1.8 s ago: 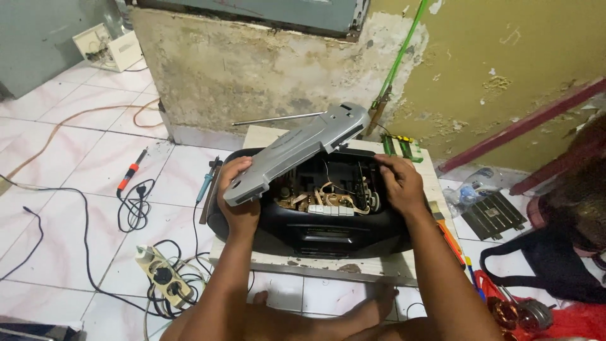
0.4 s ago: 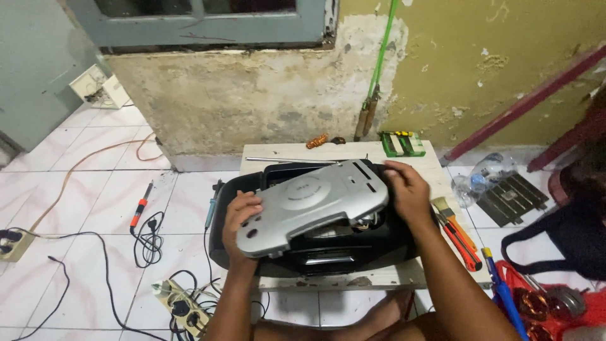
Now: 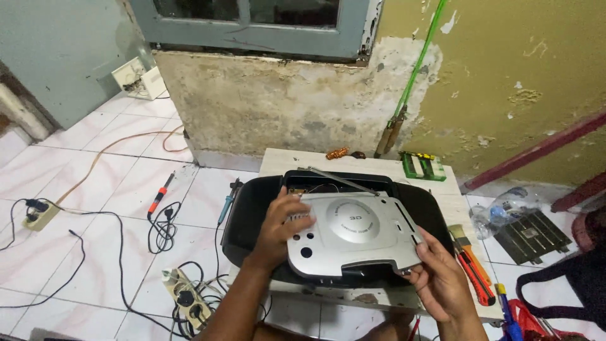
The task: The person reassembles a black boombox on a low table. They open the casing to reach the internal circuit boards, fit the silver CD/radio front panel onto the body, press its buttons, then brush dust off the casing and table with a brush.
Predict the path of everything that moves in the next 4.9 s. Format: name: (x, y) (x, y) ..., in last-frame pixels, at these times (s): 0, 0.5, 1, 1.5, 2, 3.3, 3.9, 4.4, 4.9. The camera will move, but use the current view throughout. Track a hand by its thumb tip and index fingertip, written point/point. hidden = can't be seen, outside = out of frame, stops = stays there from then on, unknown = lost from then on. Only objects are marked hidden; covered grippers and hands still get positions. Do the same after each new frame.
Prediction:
black boombox with carry handle: (336, 237) (336, 237) (336, 237) (336, 237) (336, 237) (354, 233) (348, 239) stops
left hand: (314, 231)/(314, 222) (286, 162)/(301, 149) (315, 170)/(328, 167) (309, 169)/(318, 175) (310, 194)/(310, 180) (306, 176)/(312, 165) (284, 189)/(306, 165) (283, 199)/(295, 167) (287, 194)/(290, 174)
right hand: (424, 246)/(412, 230) (417, 243)/(415, 221) (418, 252)/(422, 225) (415, 254)/(418, 227) (417, 256)/(420, 228) (419, 246)/(410, 228) (426, 237)/(417, 222) (428, 251)/(422, 236) (416, 260)/(417, 245)

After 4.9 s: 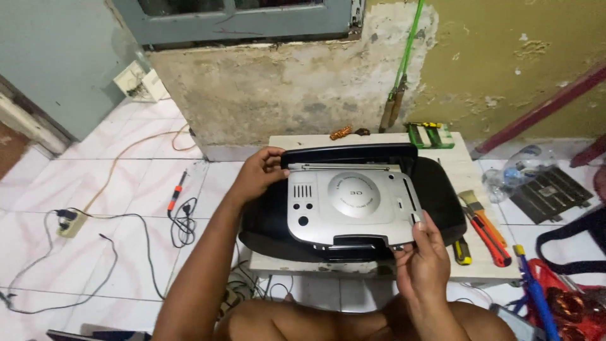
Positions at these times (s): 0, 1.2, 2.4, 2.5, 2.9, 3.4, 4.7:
silver boombox cover panel: (353, 204) (348, 190) (343, 188) (343, 188) (339, 191) (328, 191) (348, 188)
black boombox with carry handle: (350, 212) (350, 215) (343, 210) (343, 208) (338, 214) (343, 210) (348, 211)
left hand: (285, 176)/(285, 156) (299, 218)/(285, 168) (285, 177)/(285, 169) (289, 181)/(283, 169) (287, 183)/(279, 174) (284, 167)/(283, 164) (404, 149)/(386, 147)
right hand: (418, 227)/(419, 212) (403, 201)/(412, 190) (420, 166)/(409, 159) (417, 165)/(409, 153) (398, 154)/(394, 156) (400, 163)/(396, 163) (405, 158)/(396, 159)

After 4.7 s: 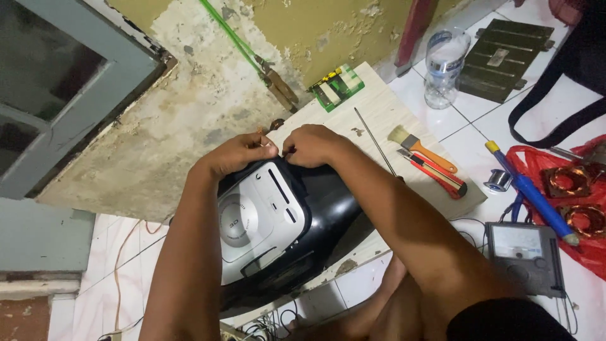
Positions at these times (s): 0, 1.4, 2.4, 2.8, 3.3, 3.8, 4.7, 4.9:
left hand: (279, 150)/(273, 150) (273, 154)/(271, 151) (271, 158)/(269, 153) (268, 165)/(261, 151) (264, 170)/(256, 148) (261, 172)/(255, 147) (261, 156)/(260, 166) (262, 158)/(260, 167)
right hand: (290, 155)/(289, 157) (295, 167)/(284, 163) (287, 161)/(281, 155) (290, 161)/(280, 146) (299, 172)/(295, 170) (281, 154)/(283, 156) (283, 169)/(286, 162) (285, 171)/(287, 162)

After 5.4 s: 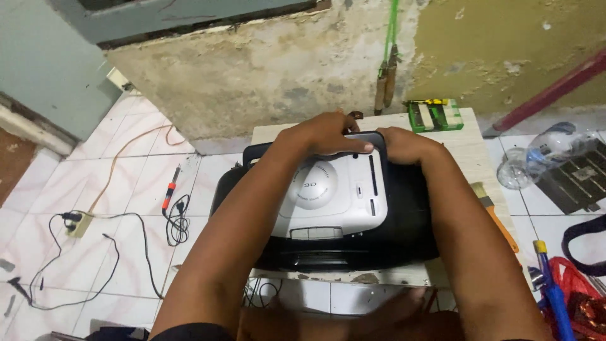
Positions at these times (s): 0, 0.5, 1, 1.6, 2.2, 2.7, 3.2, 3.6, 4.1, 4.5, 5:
left hand: (369, 148)/(354, 137) (343, 152)/(342, 137) (318, 168)/(319, 137) (278, 228)/(250, 181) (278, 225)/(259, 178) (278, 222)/(265, 178) (275, 207)/(264, 179) (271, 205)/(258, 166) (279, 177)/(272, 162) (279, 179)/(273, 167) (275, 183)/(271, 166)
right hand: (380, 155)/(377, 150) (389, 139)/(385, 132) (378, 185)/(381, 167) (382, 219)/(384, 166) (374, 202)/(375, 153) (369, 188)/(370, 145) (377, 177)/(390, 161) (374, 178)/(377, 155) (414, 182)/(396, 162) (376, 194)/(374, 159) (377, 207)/(379, 160)

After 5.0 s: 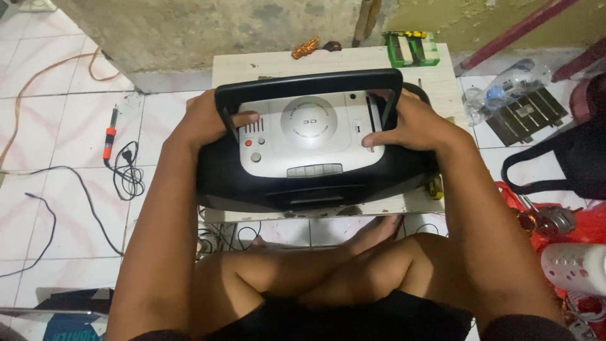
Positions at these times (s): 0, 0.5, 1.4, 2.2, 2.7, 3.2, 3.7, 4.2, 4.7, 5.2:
left hand: (253, 119)/(243, 100) (258, 118)/(243, 106) (249, 98)/(250, 101) (253, 91)/(249, 90) (241, 82)/(244, 68) (260, 145)/(252, 117) (269, 199)/(222, 154) (272, 203)/(224, 157) (265, 201)/(223, 156) (246, 132)/(248, 128)
right hand: (371, 145)/(372, 93) (369, 146)/(373, 96) (381, 81)/(381, 66) (363, 104)/(365, 88) (365, 109)/(375, 78) (365, 112)/(381, 92) (375, 110)/(387, 99) (283, 205)/(283, 172) (334, 194)/(333, 161) (364, 175)/(384, 146)

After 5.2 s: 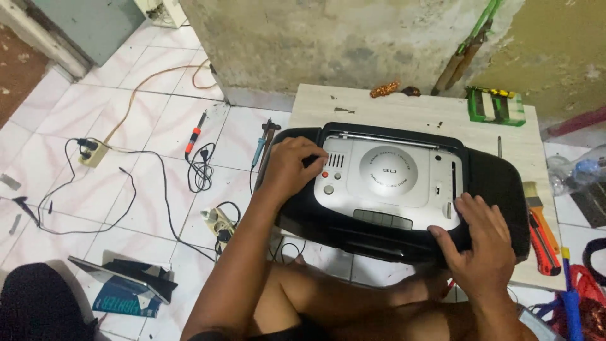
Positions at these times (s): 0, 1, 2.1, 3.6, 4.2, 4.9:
left hand: (322, 162)/(324, 159) (326, 174)/(328, 160) (333, 171)/(333, 159) (322, 148)/(331, 144) stops
right hand: (433, 229)/(460, 204) (434, 229)/(457, 209) (433, 229)/(458, 206) (355, 156)/(351, 151) (342, 158)/(341, 154) (337, 160)/(340, 159)

